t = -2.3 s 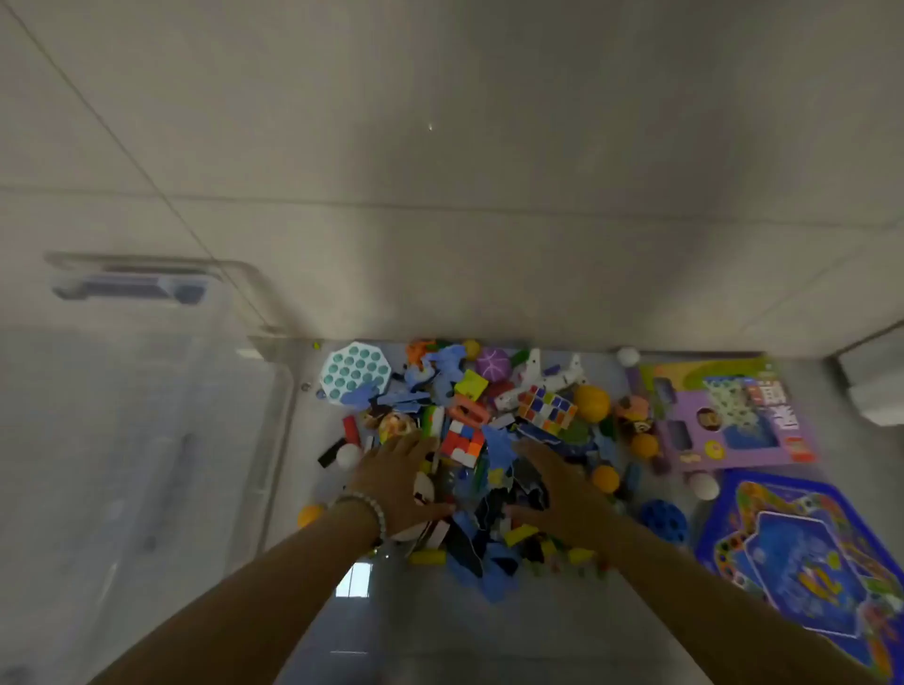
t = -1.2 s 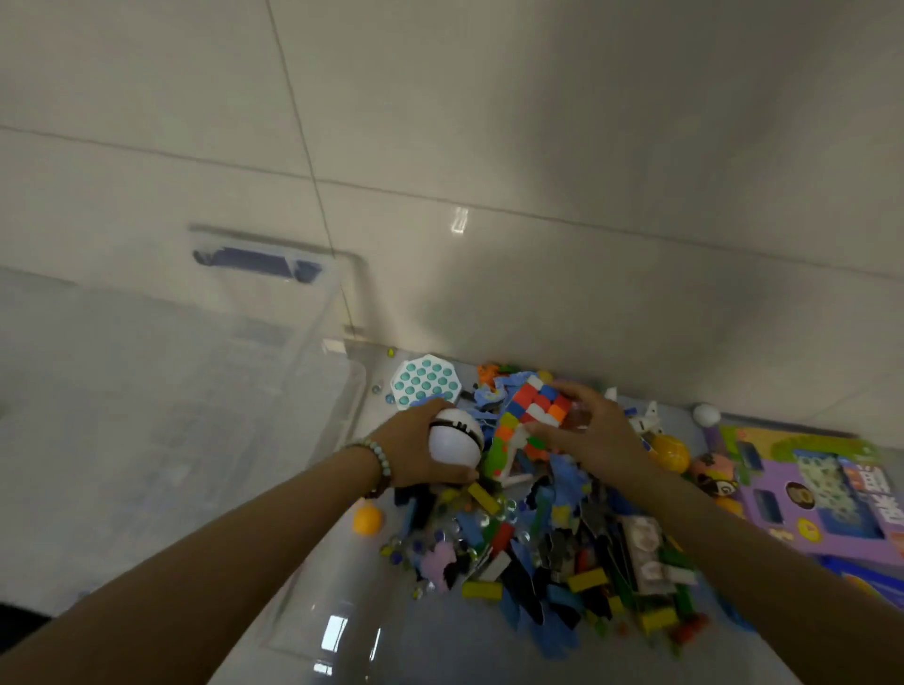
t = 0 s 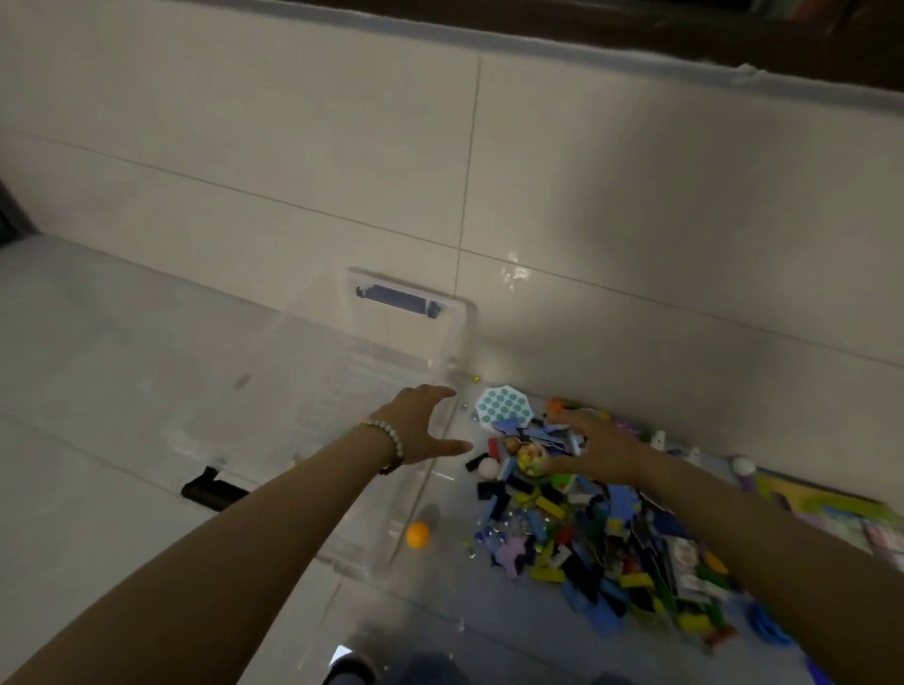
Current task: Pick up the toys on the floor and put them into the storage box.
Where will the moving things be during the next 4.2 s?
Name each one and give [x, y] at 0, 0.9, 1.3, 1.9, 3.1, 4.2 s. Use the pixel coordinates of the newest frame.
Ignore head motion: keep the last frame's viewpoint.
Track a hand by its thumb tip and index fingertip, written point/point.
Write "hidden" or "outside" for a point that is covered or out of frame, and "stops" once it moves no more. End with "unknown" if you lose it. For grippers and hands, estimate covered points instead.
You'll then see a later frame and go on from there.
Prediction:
yellow-green cartoon face ball: [533, 459] [536, 465] [477, 480] [407, 493] [435, 469] [300, 412]
orange ping-pong ball: [417, 535] [417, 535] [417, 535] [417, 535] [505, 475] hidden
left hand: [469, 444]/[452, 384] [540, 471]/[546, 445] [493, 488]/[497, 458] [414, 498]/[420, 466] [458, 466]/[448, 441] [450, 354]/[441, 326]
right hand: [538, 460]/[544, 415] [581, 482]/[586, 453] [535, 495]/[540, 462] [420, 543]/[432, 506] [482, 467]/[496, 452] [556, 389]/[564, 357]

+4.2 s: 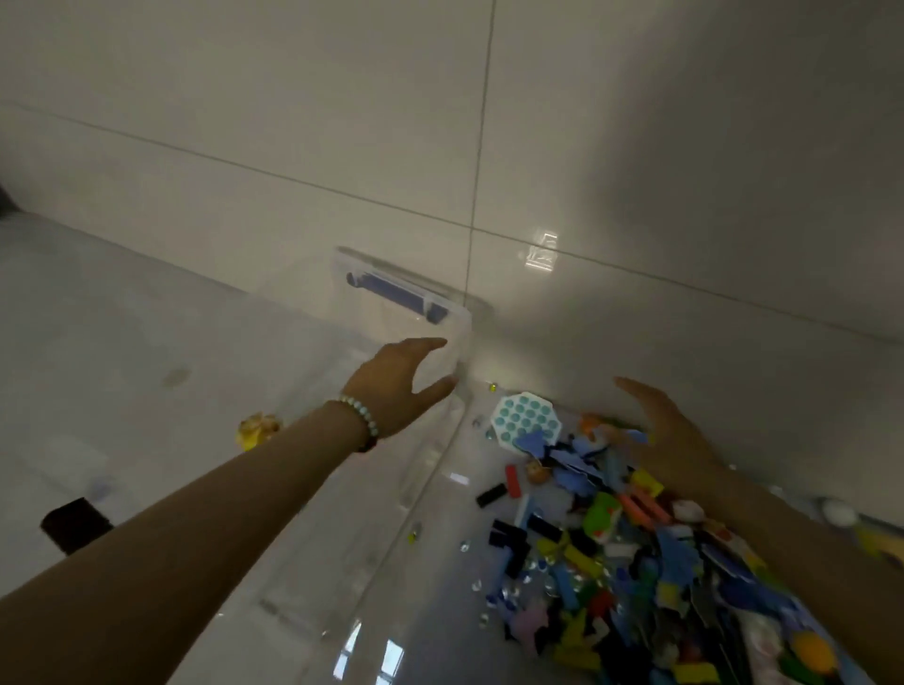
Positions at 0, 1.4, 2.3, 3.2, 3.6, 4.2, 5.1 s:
white-edged Rubik's cube: hidden [736, 534] [367, 334] hidden hidden hidden hidden
large yellow plastic ball: hidden [774, 560] [432, 333] hidden hidden [339, 388] [339, 388]
peach and black cartoon face ball: hidden [811, 567] [448, 380] [344, 390] stops
left hand: [454, 376]/[443, 334] [766, 540]/[724, 508] [382, 324]/[384, 318] [458, 358]/[450, 342] [602, 481]/[581, 463] [684, 553]/[672, 561] [683, 553]/[669, 565]
right hand: [601, 424]/[612, 376] [781, 556]/[809, 549] [422, 304]/[417, 316] [549, 378]/[542, 359] [690, 491]/[682, 477] [733, 564]/[735, 540] [740, 554]/[746, 593]

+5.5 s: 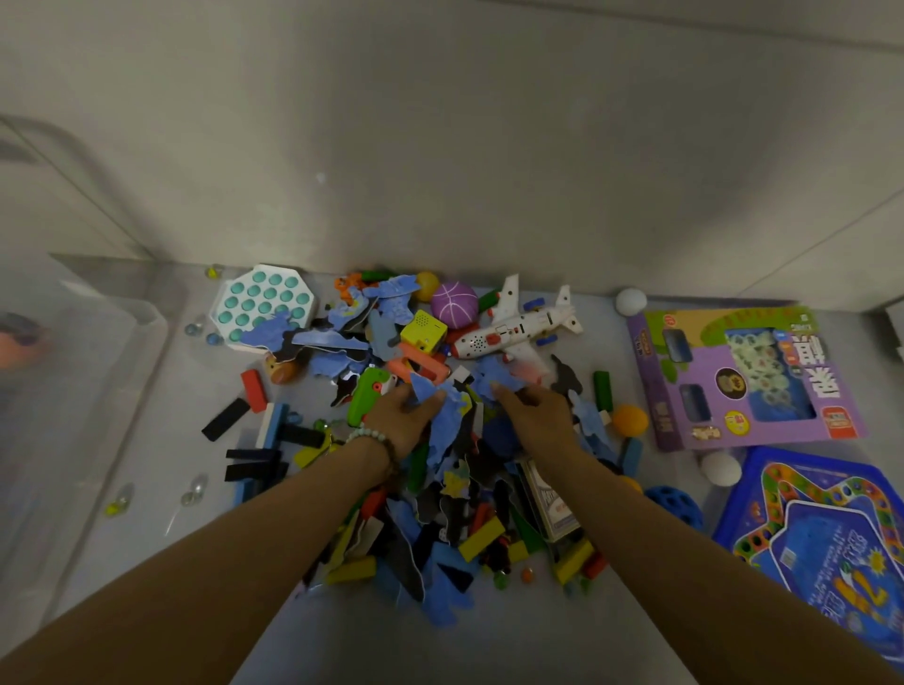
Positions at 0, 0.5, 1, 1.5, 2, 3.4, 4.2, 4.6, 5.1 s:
bunch of blue puzzle pieces: [444, 412] [455, 386] [394, 404] [383, 424] [360, 445] [339, 451] [304, 374] outside outside
red block with black puzzle pieces: hidden hidden [483, 433] [466, 425] [471, 422] [461, 437] [459, 340] outside [75, 331]
left hand: [443, 391]/[435, 391] [431, 358]/[441, 382] [391, 399]/[389, 396] [375, 422]/[380, 435] [347, 448]/[347, 473] [322, 458]/[322, 479] [263, 384]/[278, 392] outside outside
right hand: [494, 381]/[522, 417] [474, 401]/[510, 430] [469, 470]/[480, 407] [443, 461]/[470, 427] [434, 467]/[454, 445] [418, 495]/[438, 453] [398, 376]/[415, 346] outside outside

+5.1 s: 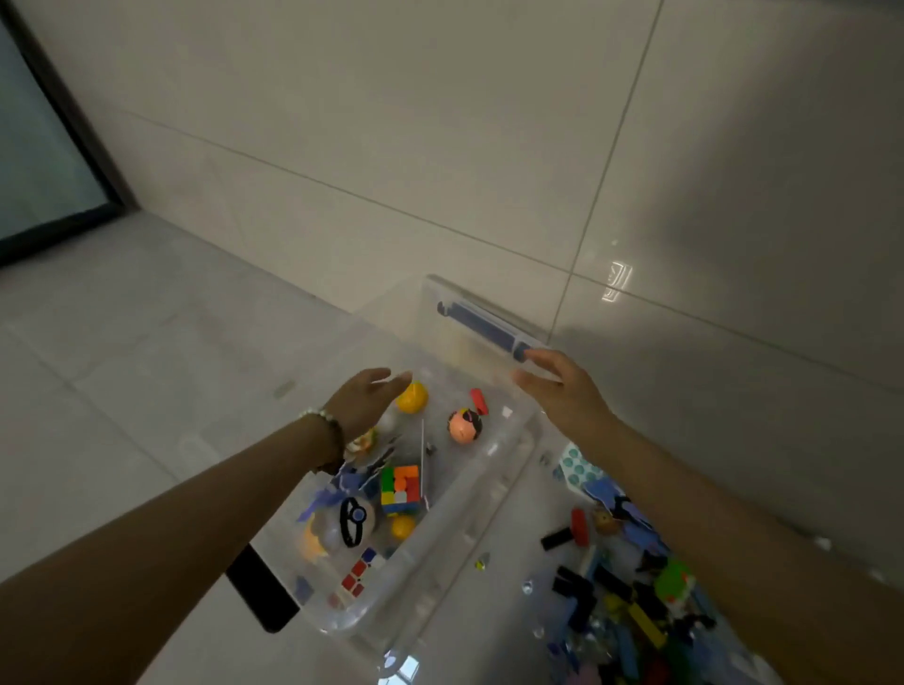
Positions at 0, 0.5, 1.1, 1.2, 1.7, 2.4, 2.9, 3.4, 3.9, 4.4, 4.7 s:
green and white plastic toy: [674, 583] [674, 583] [657, 572] [656, 573] [642, 563] [527, 359] [439, 443] stops
salmon orange plastic toy: [722, 579] [722, 579] [722, 579] [722, 579] [725, 579] [615, 408] [429, 495] stops
left hand: [409, 370]/[391, 368] [655, 515]/[633, 501] [687, 594]/[655, 562] [690, 597]/[655, 560] [686, 568]/[673, 578] [580, 353]/[594, 355] [397, 372]/[398, 382] [672, 447]/[653, 433] [752, 572]/[730, 522] [734, 572]/[733, 512] [761, 556]/[750, 521]
right hand: [513, 366]/[520, 349] [747, 555]/[739, 532] [752, 610]/[763, 589] [741, 598]/[753, 581] [749, 587]/[743, 581] [652, 398]/[630, 400] [487, 391]/[482, 383] [778, 504]/[771, 494] [820, 629]/[833, 594] [827, 640]/[839, 622] [848, 643]/[865, 624]

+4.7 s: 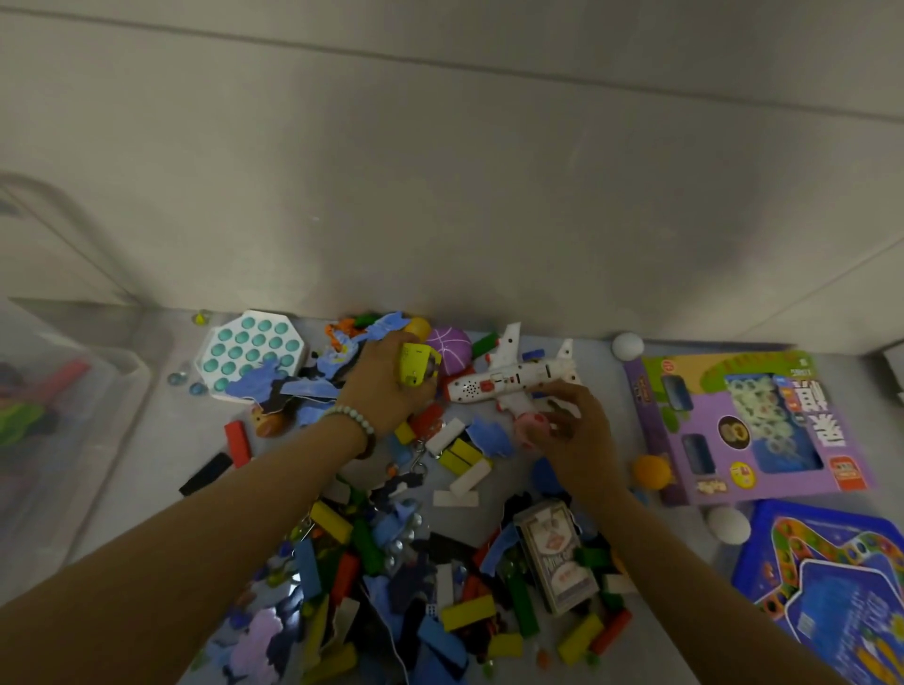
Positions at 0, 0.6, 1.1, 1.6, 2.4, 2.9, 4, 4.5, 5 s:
small yellow cube: [417, 364] [427, 389] [419, 379] [420, 371] outside outside stops
small pink spotted ball: [531, 429] [586, 456] [511, 407] [492, 389] outside outside stops
small dark blue ball: [548, 476] [556, 470] [505, 362] [480, 346] outside outside hidden hidden hidden
purple mini basketball: [448, 350] [448, 350] [448, 350] [446, 340] outside outside stops
white toy airplane: [513, 377] [513, 377] [513, 377] [513, 377] [513, 377] [513, 377] [513, 377] [522, 384] [545, 380]
left hand: [434, 376]/[421, 339] [462, 391]/[429, 386] [441, 361]/[419, 333] [433, 345]/[425, 319] outside outside [430, 374]/[412, 359] [496, 386]/[478, 370] [540, 382]/[521, 387]
right hand: [528, 421]/[542, 393] [543, 473]/[561, 447] [494, 356]/[496, 352] [470, 334]/[478, 338] outside outside [541, 349]/[559, 335] [549, 373]/[569, 362] [580, 363]/[583, 354]

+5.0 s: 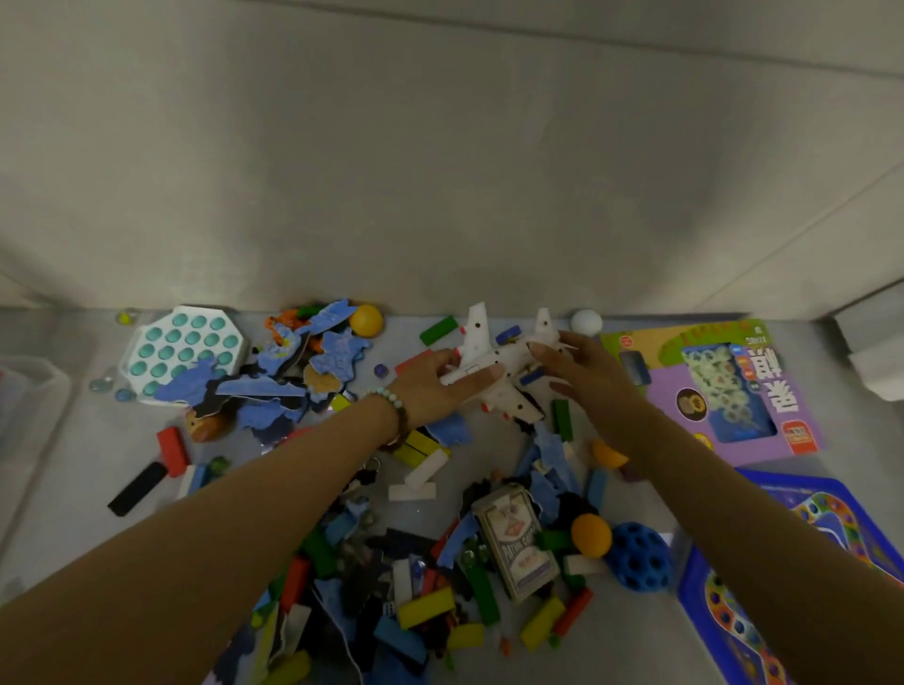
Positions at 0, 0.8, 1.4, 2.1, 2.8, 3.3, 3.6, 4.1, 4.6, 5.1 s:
white toy airplane: [499, 364] [527, 465] [197, 302] hidden outside hidden hidden hidden hidden hidden
blue ball with holes: [638, 556] [609, 525] [426, 381] outside outside outside hidden hidden hidden hidden
orange ping-pong ball: [590, 535] [574, 514] [416, 304] outside outside hidden hidden hidden hidden hidden
orange ping-pong ball: [607, 453] [607, 453] [607, 453] [607, 453] [607, 453] [607, 453] [607, 453] [608, 449] [594, 408] [478, 374]
white ping-pong ball: [691, 500] [691, 500] [691, 500] [691, 500] [691, 500] [691, 500] [691, 500] [681, 501] [615, 445] [600, 376]
left hand: [493, 367]/[477, 372] [507, 466]/[505, 458] [237, 333]/[241, 322] outside outside [444, 434]/[422, 380] [562, 451]/[537, 400] [626, 463]/[610, 428] [607, 406]/[593, 410] [490, 375]/[481, 362]
right hand: [534, 345]/[538, 335] [583, 551]/[598, 499] [350, 332]/[367, 311] outside [236, 306]/[270, 282] [606, 427]/[623, 391] [704, 478]/[716, 441] [677, 513]/[694, 482] [670, 463]/[660, 447] [574, 409]/[604, 385]

